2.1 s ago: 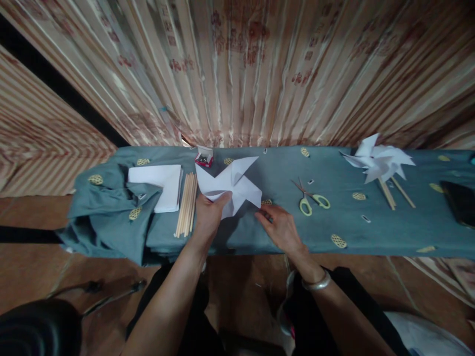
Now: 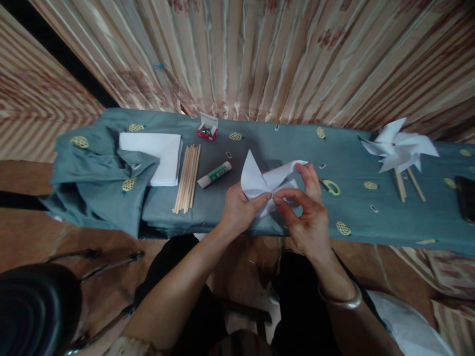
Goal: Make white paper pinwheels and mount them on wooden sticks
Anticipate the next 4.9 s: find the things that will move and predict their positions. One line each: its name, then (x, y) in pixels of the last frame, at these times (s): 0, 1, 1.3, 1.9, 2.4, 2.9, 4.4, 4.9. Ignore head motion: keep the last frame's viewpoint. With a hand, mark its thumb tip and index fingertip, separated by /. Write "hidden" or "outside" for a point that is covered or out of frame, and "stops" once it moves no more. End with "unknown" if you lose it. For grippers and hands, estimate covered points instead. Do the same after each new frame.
white paper pinwheel: (269, 189) (268, 190) (267, 191) (268, 191) (267, 191) (267, 191) (273, 200) (273, 200)
left hand: (271, 195)/(269, 188) (272, 195)/(268, 186) (272, 195)/(269, 185) (272, 196)/(268, 182) (273, 199)/(265, 180) (274, 200)/(264, 182) (277, 207)/(269, 199) (276, 205)/(268, 195)
right hand: (278, 199)/(274, 200) (276, 198)/(274, 200) (276, 198)/(274, 199) (274, 198)/(274, 199) (273, 199)/(273, 199) (272, 200)/(292, 174) (276, 209)/(276, 202) (275, 205)/(274, 202)

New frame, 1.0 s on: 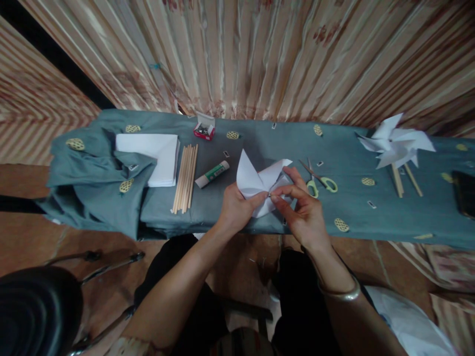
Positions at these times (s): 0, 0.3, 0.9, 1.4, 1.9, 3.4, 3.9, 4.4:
white paper pinwheel: (265, 189) (264, 189) (265, 189) (264, 189) (264, 190) (270, 198) stops
left hand: (269, 194)/(266, 185) (269, 194)/(266, 184) (269, 195)/(265, 181) (270, 197)/(262, 179) (270, 198)/(261, 180) (274, 205)/(267, 197) stops
right hand: (273, 196)/(272, 198) (273, 196)/(271, 197) (271, 196)/(271, 197) (270, 197)/(270, 198) (269, 198)/(288, 172) (273, 207)/(273, 200) stops

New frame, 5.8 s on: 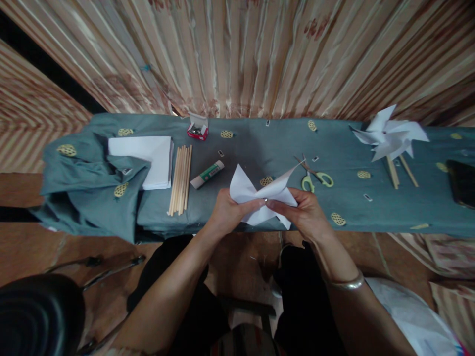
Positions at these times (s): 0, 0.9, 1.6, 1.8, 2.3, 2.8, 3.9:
left hand: (267, 202)/(257, 200) (264, 202)/(257, 201) (264, 204)/(259, 199) (263, 203)/(258, 199) (263, 204)/(257, 201) (263, 209)/(258, 204) (187, 176)/(189, 177)
right hand: (266, 204)/(265, 197) (263, 204)/(265, 201) (262, 203)/(265, 201) (262, 201)/(264, 201) (263, 204)/(265, 206) (263, 207)/(264, 209) (269, 204)/(270, 207)

